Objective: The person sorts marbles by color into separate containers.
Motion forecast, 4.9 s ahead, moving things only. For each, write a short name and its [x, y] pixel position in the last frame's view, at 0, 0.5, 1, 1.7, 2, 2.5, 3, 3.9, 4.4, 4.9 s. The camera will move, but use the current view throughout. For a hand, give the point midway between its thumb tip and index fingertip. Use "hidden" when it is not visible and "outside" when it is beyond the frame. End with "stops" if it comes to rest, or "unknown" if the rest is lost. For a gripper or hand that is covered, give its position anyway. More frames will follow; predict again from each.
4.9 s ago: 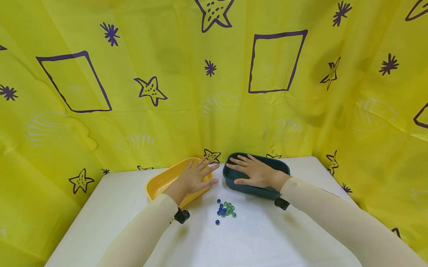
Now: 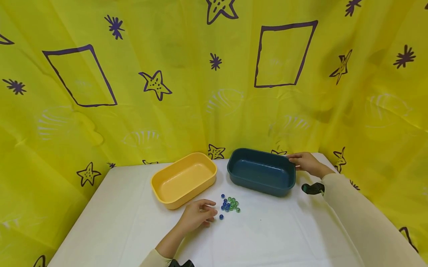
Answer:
blue glass marble: [221, 217] [221, 217] [221, 217] [222, 215] [222, 215] [221, 214] [221, 214] [223, 207] [226, 200] [231, 190]
left hand: [220, 210] [222, 214] [224, 216] [226, 218] [226, 219] [226, 218] [224, 215] [225, 208] [229, 200] [234, 189]

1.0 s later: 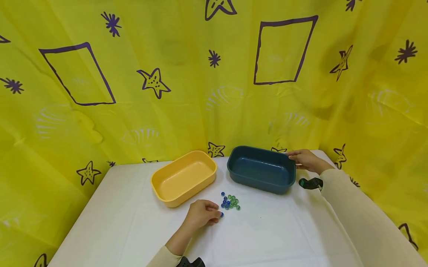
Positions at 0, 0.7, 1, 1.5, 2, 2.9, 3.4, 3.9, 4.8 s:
blue glass marble: [221, 215] [222, 213] [221, 213] [221, 212] [221, 212] [222, 205] [226, 198] [231, 188] [238, 175]
left hand: [223, 214] [226, 216] [226, 216] [225, 216] [224, 213] [225, 206] [228, 198] [233, 187] [241, 173]

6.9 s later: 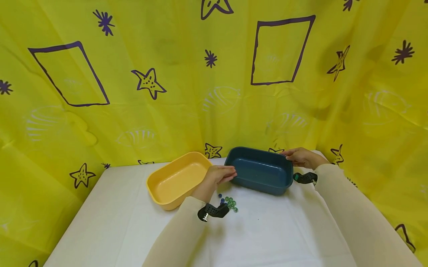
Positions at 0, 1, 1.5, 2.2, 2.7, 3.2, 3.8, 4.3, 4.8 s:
left hand: [238, 170] [225, 185] [222, 189] [223, 194] [225, 195] [225, 196] [224, 195] [225, 193] [227, 189]

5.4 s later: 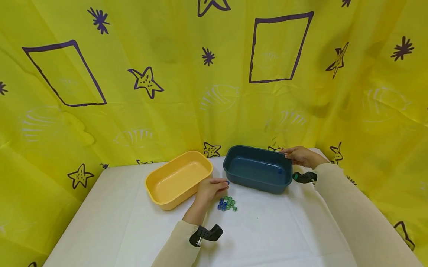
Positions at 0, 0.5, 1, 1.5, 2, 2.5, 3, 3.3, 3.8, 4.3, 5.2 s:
blue glass marble: [228, 182] [233, 174] [237, 170] hidden hidden hidden hidden [281, 172] stops
left hand: [230, 183] [236, 175] [240, 169] [242, 168] [242, 168] [241, 168] [240, 169] [233, 173] [223, 183] [218, 198] [223, 206]

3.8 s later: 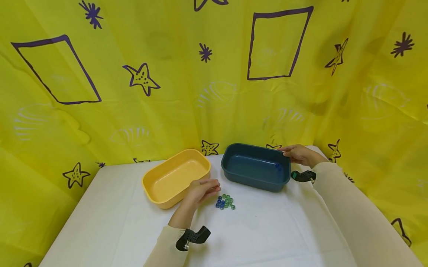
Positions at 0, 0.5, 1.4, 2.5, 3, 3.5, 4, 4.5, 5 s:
blue glass marble: [217, 205] [217, 205] [217, 205] [217, 205] [216, 202] [218, 198] [221, 193] [226, 187] [229, 178]
left hand: [221, 182] [216, 197] [221, 205] [221, 207] [219, 204] [220, 199] [224, 193] [228, 186] [232, 178]

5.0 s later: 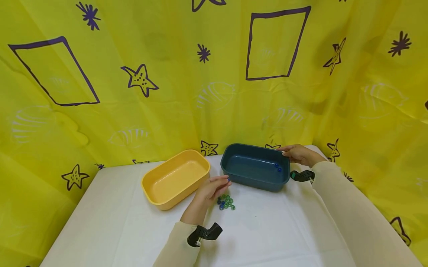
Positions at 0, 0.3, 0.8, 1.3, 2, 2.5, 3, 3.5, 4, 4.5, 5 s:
blue glass marble: [229, 179] [230, 173] [232, 167] hidden hidden hidden hidden hidden hidden hidden hidden
left hand: [231, 178] [232, 173] [235, 167] [235, 166] [234, 168] [228, 175] [218, 191] [219, 199] [222, 202] stops

